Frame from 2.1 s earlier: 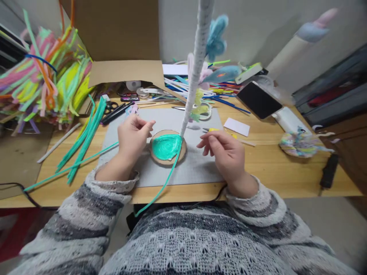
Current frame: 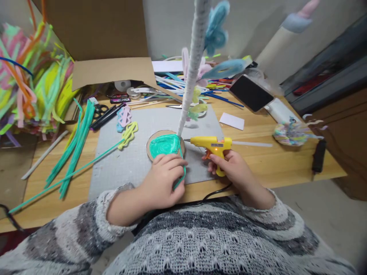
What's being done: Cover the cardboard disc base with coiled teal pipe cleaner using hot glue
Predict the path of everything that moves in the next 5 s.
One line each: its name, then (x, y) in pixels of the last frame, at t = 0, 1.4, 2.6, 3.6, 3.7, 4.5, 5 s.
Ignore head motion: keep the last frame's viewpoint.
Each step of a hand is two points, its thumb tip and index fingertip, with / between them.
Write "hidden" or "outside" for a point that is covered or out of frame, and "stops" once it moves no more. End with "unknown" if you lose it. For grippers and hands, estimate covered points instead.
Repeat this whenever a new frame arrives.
yellow hot glue gun: (213, 145) (220, 137) (220, 137) (219, 137) (219, 135) (234, 144) (222, 148)
teal pipe cleaner: (183, 173) (172, 178) (157, 190) (150, 194) (150, 194) (173, 185) (185, 186)
left hand: (184, 181)/(184, 180) (173, 153)/(177, 148) (171, 159)/(176, 150) (170, 165)/(174, 159) (167, 166)/(174, 159) (176, 163)/(183, 163) (185, 159)/(186, 159)
right hand: (207, 155)/(206, 157) (184, 149)/(175, 149) (178, 151)/(179, 154) (213, 144)/(225, 151) (216, 144)/(224, 148) (225, 154)/(221, 153) (213, 159)/(209, 157)

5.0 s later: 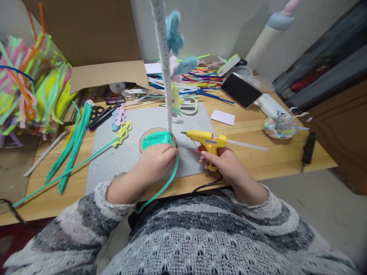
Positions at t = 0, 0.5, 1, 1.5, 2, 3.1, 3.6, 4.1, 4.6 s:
yellow hot glue gun: (209, 142) (196, 141) (195, 141) (192, 144) (192, 142) (194, 148) (193, 152) (194, 153) (218, 135)
teal pipe cleaner: (171, 177) (184, 173) (184, 157) (183, 154) (183, 154) (184, 156) (184, 159) (184, 162) (182, 164)
left hand: (175, 154)/(177, 155) (183, 170)/(187, 165) (185, 174)/(192, 169) (186, 174)/(192, 169) (186, 174)/(192, 170) (186, 175)/(189, 171) (187, 174)/(190, 171) (186, 176)/(188, 173) (185, 171)/(187, 162)
right hand: (199, 153)/(198, 151) (188, 148)/(187, 151) (187, 146)/(184, 144) (186, 150)/(184, 149) (185, 148)/(183, 147) (186, 154)/(183, 155) (186, 159)/(184, 158) (186, 160)/(184, 161) (215, 132)/(212, 144)

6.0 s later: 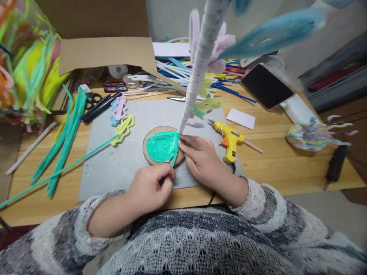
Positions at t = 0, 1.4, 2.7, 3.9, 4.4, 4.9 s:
teal pipe cleaner: (173, 162) (171, 157) (173, 153) (171, 156) stops
left hand: (167, 179)/(172, 183) (162, 175)/(173, 159) (170, 163)/(171, 164) (167, 161)/(168, 162) stops
right hand: (186, 154)/(175, 145) (185, 158)/(174, 146) (185, 155)/(175, 151) (191, 158)/(184, 157) (189, 167)/(178, 159) (189, 163)/(176, 148)

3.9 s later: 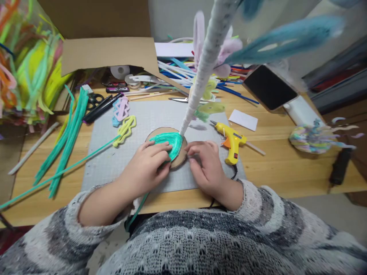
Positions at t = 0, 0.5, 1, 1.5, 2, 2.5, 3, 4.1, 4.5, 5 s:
cardboard disc base with white decorated stem: (167, 144) (167, 144) (167, 144) (167, 144) (167, 144) (167, 144) (167, 144) (167, 144) (167, 144) (165, 151)
teal pipe cleaner: (172, 157) (173, 157) (173, 157) (172, 159) (172, 159) (172, 159) (172, 159) (161, 181) (162, 182) (160, 197)
left hand: (168, 163)/(170, 164) (167, 163)/(169, 165) (168, 163)/(169, 164) (168, 163)/(169, 163) (168, 162)/(169, 164) (168, 163)/(169, 164) (168, 164)/(170, 163) (166, 159)/(171, 159) (166, 159)/(170, 162) (151, 165)/(168, 140)
right hand: (193, 160)/(186, 159) (190, 168)/(180, 161) (191, 165)/(178, 150) (195, 157)/(192, 149) (194, 154)/(194, 148) (188, 149)/(186, 146) (183, 156)/(177, 153) (176, 167)/(172, 163) (174, 169)/(173, 168) (194, 153)/(193, 151)

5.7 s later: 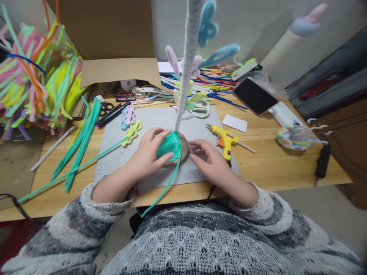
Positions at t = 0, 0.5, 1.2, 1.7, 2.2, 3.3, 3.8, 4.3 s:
yellow hot glue gun: (225, 138) (225, 138) (225, 138) (224, 139) (257, 136) (209, 153) (209, 155) (209, 157)
teal pipe cleaner: (171, 181) (180, 181) (181, 182) (180, 182) (163, 177) (160, 166) stops
left hand: (173, 155)/(173, 135) (175, 147)/(184, 150) (175, 148)/(181, 151) (182, 161)/(183, 151) (183, 157)/(182, 152) (180, 154)/(182, 151) stops
right hand: (191, 155)/(187, 146) (187, 164)/(180, 164) (198, 156)/(197, 159) (222, 148)/(229, 153) (252, 142)/(244, 150) (203, 158)/(199, 159) (203, 161)/(200, 161) (203, 162)/(200, 162)

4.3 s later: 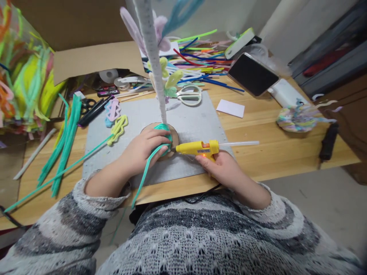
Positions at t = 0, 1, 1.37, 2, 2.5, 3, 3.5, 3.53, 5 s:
yellow hot glue gun: (201, 149) (199, 155) (198, 158) (199, 157) (223, 128) (218, 127) stops
teal pipe cleaner: (147, 165) (147, 166) (147, 168) (147, 169) (161, 174) (175, 156) (172, 152) (172, 152) (171, 172)
left hand: (168, 149)/(172, 145) (168, 149)/(171, 145) (168, 150)/(171, 145) (168, 151)/(171, 146) (171, 155)/(169, 148) (175, 168)/(178, 164) (174, 168)/(177, 166) (174, 168)/(177, 166) (170, 167)/(174, 163)
right hand: (194, 156)/(192, 156) (194, 164)/(189, 158) (192, 166)/(189, 162) (195, 163)/(194, 170) (219, 128)/(226, 141) (179, 145)/(172, 148) (176, 149)/(169, 149) (176, 149)/(169, 149) (185, 153)/(175, 153)

